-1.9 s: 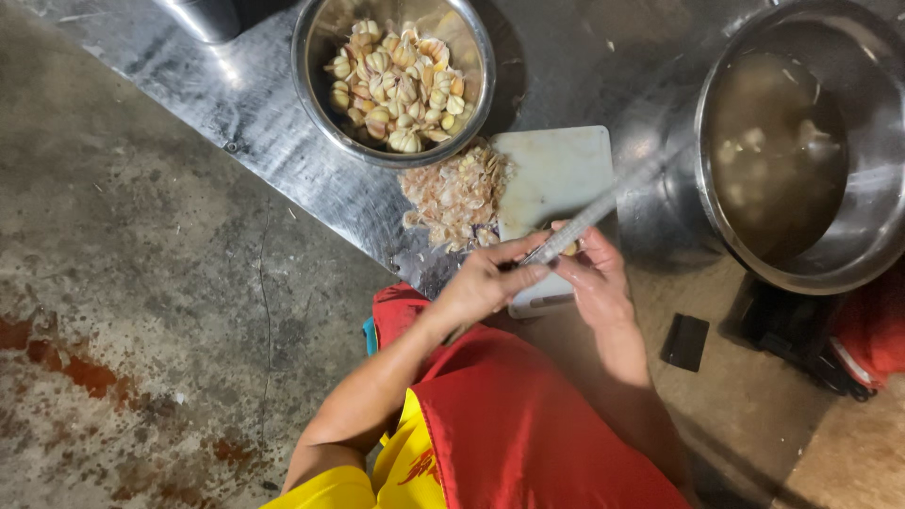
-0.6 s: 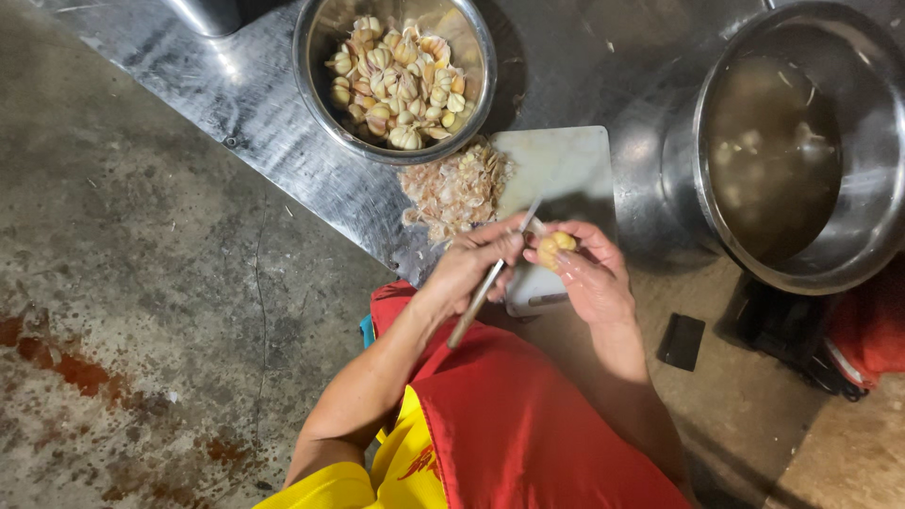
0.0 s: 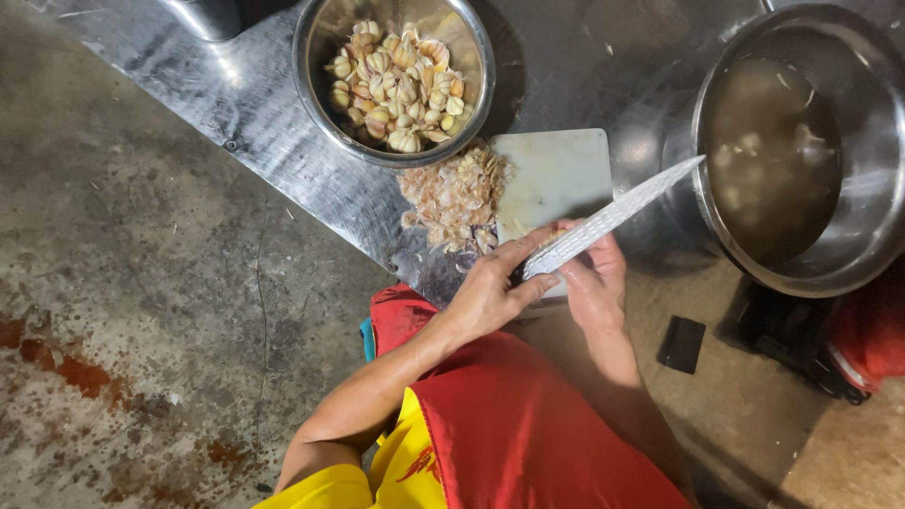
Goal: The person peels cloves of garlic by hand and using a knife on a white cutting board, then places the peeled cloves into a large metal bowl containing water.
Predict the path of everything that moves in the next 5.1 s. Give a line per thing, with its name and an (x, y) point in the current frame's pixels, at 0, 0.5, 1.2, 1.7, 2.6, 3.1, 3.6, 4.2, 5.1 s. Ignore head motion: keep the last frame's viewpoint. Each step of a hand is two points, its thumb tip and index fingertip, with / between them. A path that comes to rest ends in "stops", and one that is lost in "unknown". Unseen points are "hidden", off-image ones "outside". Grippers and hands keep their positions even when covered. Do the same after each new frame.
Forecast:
long kitchen knife: (580, 238) (567, 239) (548, 241) (579, 244) (542, 232) (490, 226) (475, 197) (491, 217) (481, 232)
left hand: (551, 281)/(547, 229) (544, 274)/(542, 233) (528, 270)/(530, 235) (544, 290)/(542, 232) (518, 254)/(543, 240) (488, 218)/(503, 203) (477, 205)/(487, 212) (481, 237)/(494, 249) (461, 270)/(464, 260)
right hand: (560, 256)/(571, 226) (554, 255)/(558, 226) (565, 251)/(570, 225) (561, 258)/(571, 230) (549, 260)/(557, 232) (561, 245)/(557, 231) (549, 244)/(547, 234) (583, 92)/(583, 70) (700, 235)/(696, 226)

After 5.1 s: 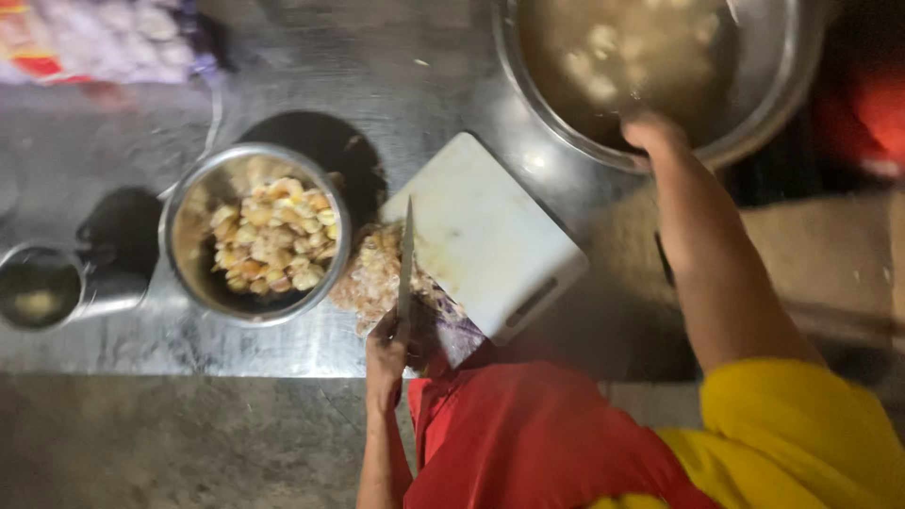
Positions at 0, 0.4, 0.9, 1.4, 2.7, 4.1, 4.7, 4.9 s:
long kitchen knife: (406, 276) (419, 281) (427, 270) (436, 258) (449, 220) (441, 251) (414, 262) (437, 267)
pale garlic bulb: hidden (648, 104) (463, 238) (455, 229) (454, 228) (460, 220) (449, 248) (438, 260)
left hand: (406, 322)/(408, 307) (409, 319)/(418, 308) (405, 318)/(403, 308) (425, 316)/(419, 295) (444, 265)/(436, 255) (426, 301)/(426, 295) (414, 318)/(395, 275) (433, 314)/(406, 264)
right hand: (632, 126)/(625, 117) (678, 77)/(660, 82) (469, 252)/(465, 224) (461, 241)/(459, 218) (458, 233)/(456, 215) (462, 233)/(465, 215) (459, 257)/(448, 229) (456, 274)/(441, 242)

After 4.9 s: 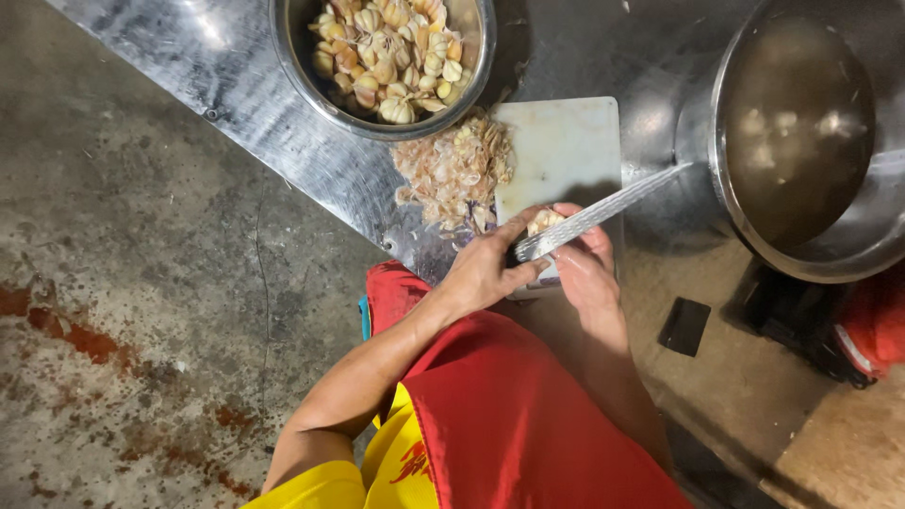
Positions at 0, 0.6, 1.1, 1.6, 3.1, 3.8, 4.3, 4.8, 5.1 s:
long kitchen knife: (568, 229) (500, 203) (574, 230) (533, 223) (595, 229) (597, 235) (577, 215) (601, 242) (602, 249)
pale garlic bulb: (546, 222) (553, 236) (544, 218) (552, 234) (553, 228) (554, 235) (555, 232) (556, 230) (561, 240)
left hand: (538, 268)/(532, 207) (504, 218)/(511, 203) (542, 269)/(545, 221) (521, 235)/(531, 213) (544, 275)/(543, 216) (542, 281)/(542, 220) (544, 261)/(541, 218) (545, 288)/(544, 218) (546, 292)/(551, 230)
right hand: (555, 245)/(561, 208) (563, 251)/(565, 223) (551, 248)/(550, 223) (560, 231)/(554, 213) (569, 226)/(547, 216) (571, 231)/(553, 225) (558, 231)/(550, 214) (582, 221)/(556, 226) (582, 228)/(559, 232)

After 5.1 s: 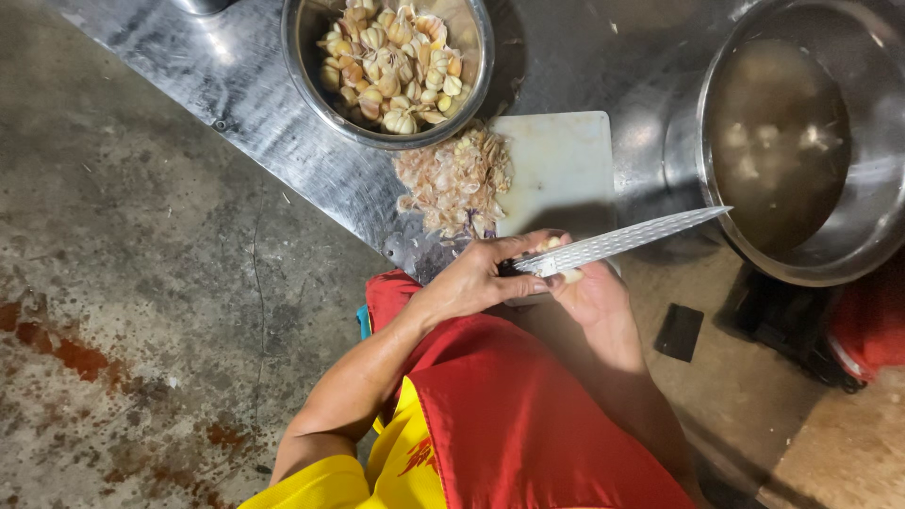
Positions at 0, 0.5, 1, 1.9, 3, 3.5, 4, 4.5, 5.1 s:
long kitchen knife: (594, 249) (581, 229) (568, 215) (545, 220) (539, 217) (542, 203) (574, 218) (531, 229) (504, 204)
pale garlic bulb: (554, 247) (546, 235) (550, 241) (557, 254) (548, 248) (554, 237) (558, 218) (551, 233) (543, 231)
left hand: (543, 291)/(546, 233) (545, 275)/(537, 224) (551, 259)/(546, 216) (526, 249)/(538, 224) (519, 239)/(540, 223) (522, 245)/(511, 205) (542, 267)/(545, 222) (522, 245)/(541, 223) (489, 221)/(512, 211)
right hand: (573, 236)/(552, 240) (565, 248)/(555, 232) (547, 252)/(552, 240) (541, 253)/(552, 237) (553, 238)/(551, 222) (568, 232)/(563, 211) (566, 237)/(562, 212) (581, 222)/(558, 210) (546, 230)/(540, 213)

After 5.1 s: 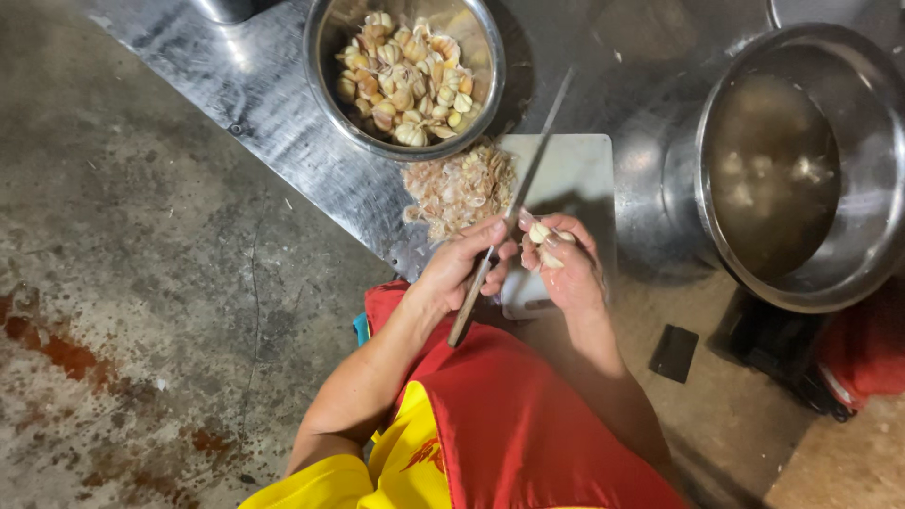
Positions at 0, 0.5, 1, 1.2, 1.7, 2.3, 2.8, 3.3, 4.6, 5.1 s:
long kitchen knife: (513, 212) (478, 224) (456, 239) (515, 191) (566, 212) (516, 212) (575, 228) (525, 208) (578, 228) (539, 224)
pale garlic bulb: (549, 240) (466, 122) (514, 158) (544, 200) (546, 215) (536, 229) (539, 225) (541, 235) (549, 227) (551, 229)
left hand: (498, 227)/(520, 219) (472, 228)/(484, 218) (459, 225)/(463, 204) (500, 235)/(494, 195) (540, 263)/(529, 212) (495, 227)/(520, 224) (536, 274)/(527, 216) (515, 243)/(519, 213) (547, 272)/(540, 217) (526, 250)/(536, 220)
right hand: (552, 239)/(547, 223) (466, 116)/(468, 83) (521, 171)/(509, 139) (536, 207)/(535, 184) (544, 235)/(550, 206) (536, 241)/(536, 208) (545, 246)/(548, 213) (545, 248)/(547, 223) (554, 244)/(565, 216) (547, 244)/(557, 213)

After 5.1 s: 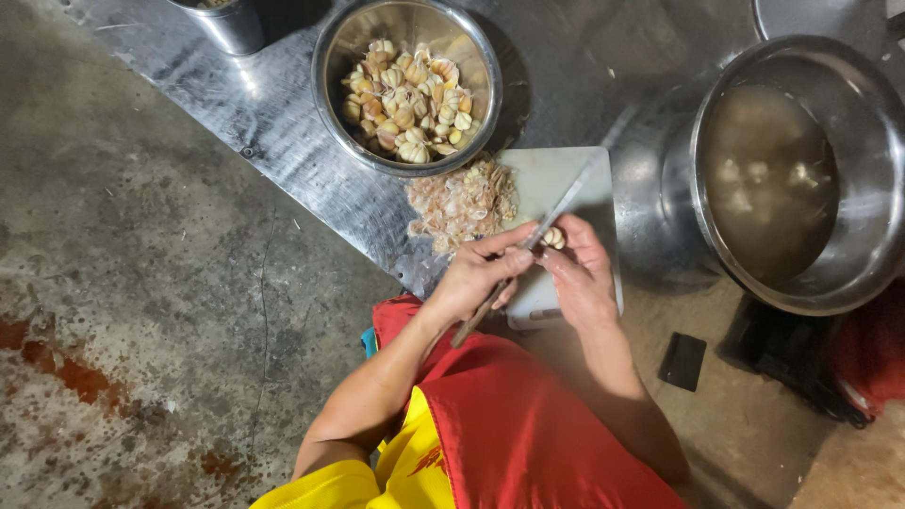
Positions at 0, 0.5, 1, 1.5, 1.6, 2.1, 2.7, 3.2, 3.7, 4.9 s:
long kitchen knife: (540, 233) (528, 233) (524, 239) (580, 236) (576, 231) (563, 231) (536, 226) (512, 240) (484, 265) (463, 245)
pale garlic bulb: (553, 238) (557, 242) (556, 248) (558, 235) (565, 239) (554, 234) (546, 234) (538, 235) (533, 133) hidden
left hand: (529, 258)/(537, 230) (520, 253)/(520, 224) (528, 252)/(532, 226) (545, 279)/(546, 232) (538, 273)/(541, 232) (536, 272)/(536, 229) (525, 258)/(527, 232) (503, 249)/(518, 231) (482, 245)/(489, 245) (464, 252)/(463, 221)
right hand: (549, 252)/(557, 222) (556, 252)/(565, 226) (553, 257)/(563, 233) (560, 255)/(568, 228) (558, 252)/(567, 228) (556, 245)/(563, 224) (540, 244)/(551, 222) (532, 245)/(536, 224) (502, 139)/(511, 117) (522, 201)/(509, 172)

